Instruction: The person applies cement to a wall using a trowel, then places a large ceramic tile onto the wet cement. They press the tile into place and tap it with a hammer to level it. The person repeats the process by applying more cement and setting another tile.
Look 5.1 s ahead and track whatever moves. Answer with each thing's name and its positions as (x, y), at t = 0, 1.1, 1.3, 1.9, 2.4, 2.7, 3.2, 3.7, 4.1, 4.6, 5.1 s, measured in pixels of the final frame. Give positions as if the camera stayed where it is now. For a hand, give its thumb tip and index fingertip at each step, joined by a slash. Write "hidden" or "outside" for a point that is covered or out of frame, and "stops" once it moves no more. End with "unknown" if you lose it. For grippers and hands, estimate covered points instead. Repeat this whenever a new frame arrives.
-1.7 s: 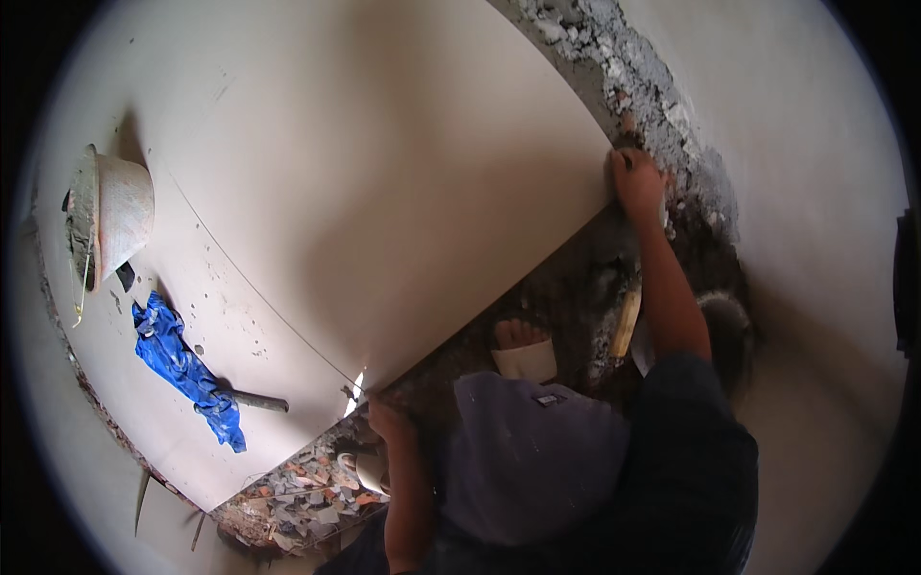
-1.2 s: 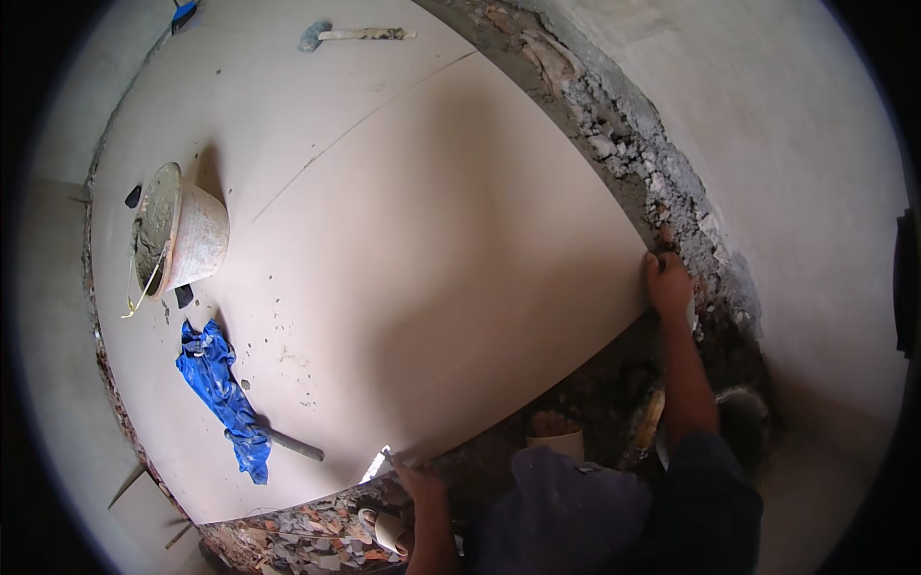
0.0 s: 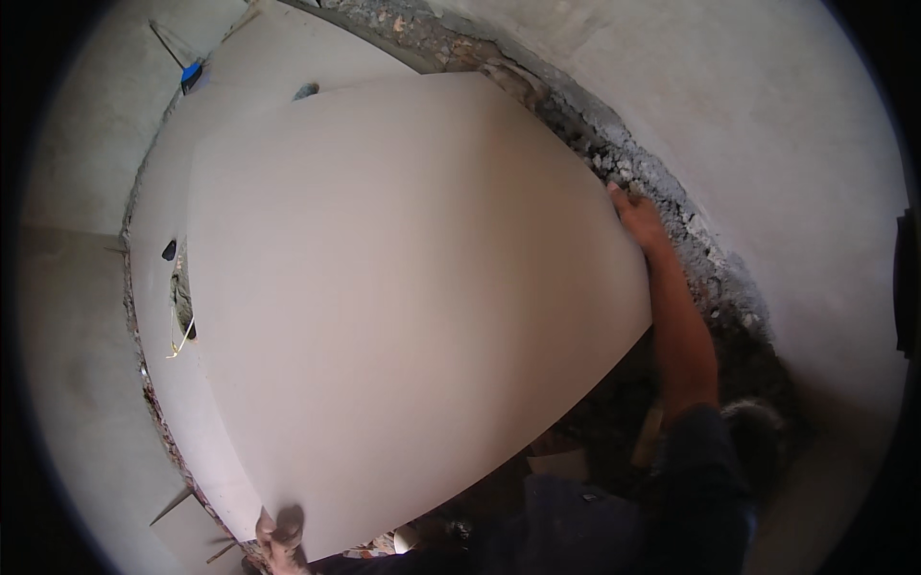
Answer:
large cream ceramic tile: (410, 287) (724, 124) (732, 174) (646, 192) stops
wooden-handled trowel: (651, 428) (651, 428) (651, 428) (667, 356) (755, 468) (725, 462) (682, 515) (666, 505) (719, 498) (499, 354) (385, 338)
small white mortar bucket with yellow handle: (751, 438) (751, 438) (751, 438) (751, 438) (751, 438) (726, 469) (708, 485) (705, 483) (723, 433) stops
left hand: (273, 524)/(264, 485) (224, 209)/(250, 216) (271, 348)/(282, 353) (356, 373)/(359, 383) (599, 418)/(598, 409) (693, 419)/(688, 407) (662, 472)/(673, 452) (655, 478)/(662, 459) (652, 447)/(658, 428) (318, 392)/(316, 388) (317, 360)/(299, 361)
right hand: (610, 183)/(617, 207) (834, 231)/(810, 226) (830, 224)/(814, 209) (641, 393)/(667, 387) (756, 515)/(767, 510) (728, 501)/(730, 498) (689, 536)/(696, 533) (657, 514)/(656, 518) (681, 537)/(702, 520) (562, 400)/(570, 386) (442, 327)/(460, 310)

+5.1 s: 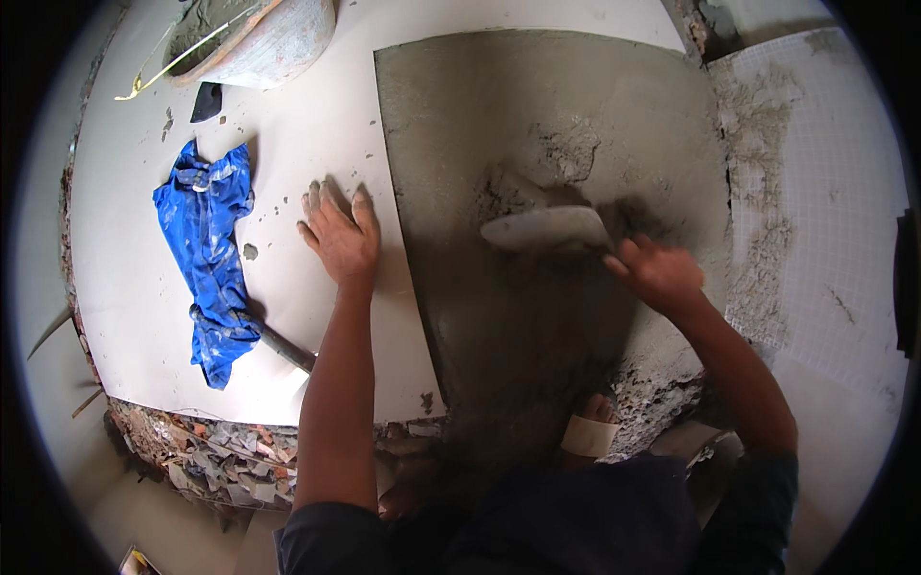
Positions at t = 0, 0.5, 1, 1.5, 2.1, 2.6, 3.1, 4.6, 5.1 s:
wooden-handled trowel: (558, 231) (551, 103) (612, 82) (582, 219) (524, 93) (419, 93) (543, 156) (672, 329) (676, 289)
left hand: (358, 197)/(321, 186) (363, 198)/(326, 186) (360, 206)/(326, 192) (367, 207)/(333, 191) (375, 201)/(343, 188) unknown
right hand: (614, 256)/(636, 251) (596, 135)/(618, 145) (644, 135)/(658, 144) (616, 251)/(635, 243) (570, 125)/(584, 156) (471, 107)/(502, 138) (621, 224)/(638, 228) (688, 388)/(688, 400) (691, 357)/(691, 363)

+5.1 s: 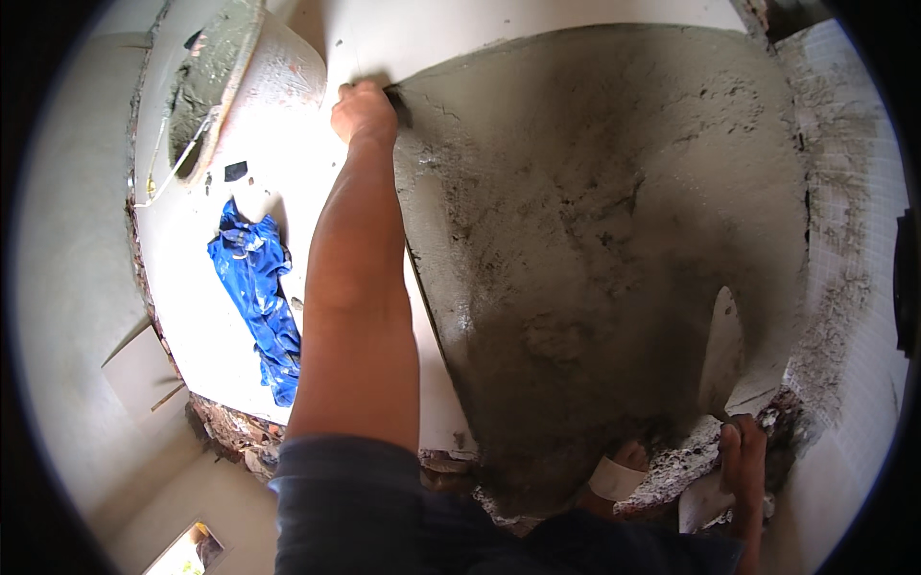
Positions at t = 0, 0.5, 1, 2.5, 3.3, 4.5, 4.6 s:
wooden-handled trowel: (721, 362) (610, 255) (443, 149) (762, 112) (558, 394) (537, 359) (538, 370)
left hand: (368, 103)/(358, 96) (378, 158)/(343, 142) (387, 206)/(351, 186) (382, 208)/(344, 188) (372, 339)/(348, 311) (401, 359)/(366, 342) (401, 358)/(366, 341)
right hand: (727, 431)/(729, 433) (636, 325)/(650, 316) (484, 193)/(519, 183) (765, 140)/(763, 164) (609, 412)/(630, 397) (576, 370)/(606, 362) (580, 388)/(607, 377)

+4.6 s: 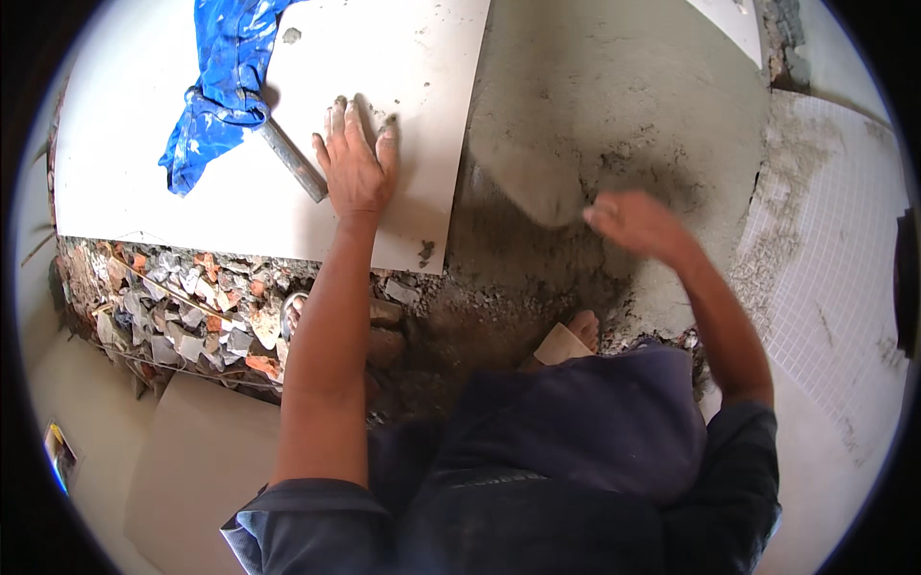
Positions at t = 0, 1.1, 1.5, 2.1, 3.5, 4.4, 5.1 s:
wooden-handled trowel: (540, 187) (549, 135) (529, 263) (572, 50) (542, 127) (718, 444) (629, 423)
left hand: (386, 130)/(350, 101) (390, 121)/(352, 97) (391, 124)/(355, 100) (387, 131)/(354, 102) (387, 135)/(355, 105) (350, 115)/(322, 93) (351, 106)/(321, 78)
right hand: (590, 207)/(605, 212) (589, 189)/(609, 201) (585, 286)/(600, 276) (623, 85)/(639, 96) (589, 162)/(610, 173) (685, 486)/(688, 485) (618, 448)/(618, 450)

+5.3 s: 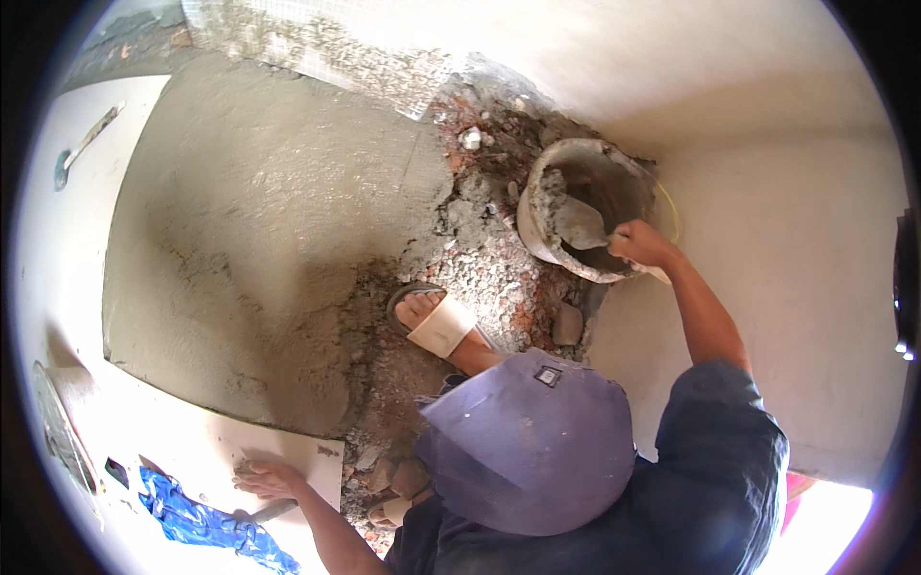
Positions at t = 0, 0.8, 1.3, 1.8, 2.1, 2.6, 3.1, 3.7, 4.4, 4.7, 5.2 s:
wooden-handled trowel: (578, 226) (635, 199) (586, 232) (592, 212) (424, 145) (308, 168) (234, 160) (201, 73) (223, 129) (219, 122) (266, 216)
right hand: (613, 251)/(621, 252) (667, 221)/(670, 214) (613, 254)/(618, 248) (631, 252)/(640, 255) (490, 178)/(508, 171) (300, 195)/(308, 205) (263, 150)/(282, 130) (218, 65)/(239, 69) (236, 108)/(261, 93) (235, 102)/(260, 93) (303, 231)/(315, 215)

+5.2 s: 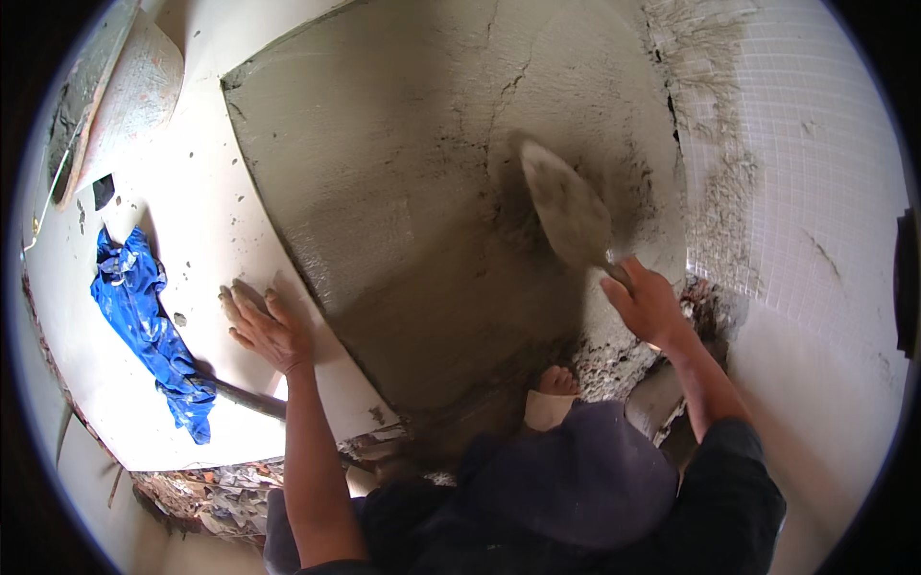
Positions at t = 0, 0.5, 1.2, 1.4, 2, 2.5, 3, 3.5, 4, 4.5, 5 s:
wooden-handled trowel: (573, 216) (633, 244) (717, 409) (696, 428) (655, 420) (693, 422) (665, 298) (497, 362) (656, 254) (667, 259) (631, 122)
small white mortar bucket with yellow handle: (659, 405) (659, 405) (659, 405) (659, 405) (680, 420) stops
left hand: (269, 294)/(232, 288) (276, 281)/(237, 276) (257, 263)/(225, 254) (262, 260)/(223, 251) (636, 442)/(660, 404) (512, 336)/(518, 292) (256, 309)/(212, 299) (280, 309)/(234, 299) (279, 313)/(236, 303) (279, 318)/(239, 306) unknown
right hand: (600, 283)/(608, 274) (611, 295)/(626, 282) (694, 454)/(702, 448) (692, 455)/(694, 452) (654, 448)/(656, 450) (678, 459)/(673, 461) (662, 342)/(656, 345) (523, 409)/(535, 405) (641, 305)/(652, 305) (658, 297)/(650, 305) (625, 169)/(622, 177)

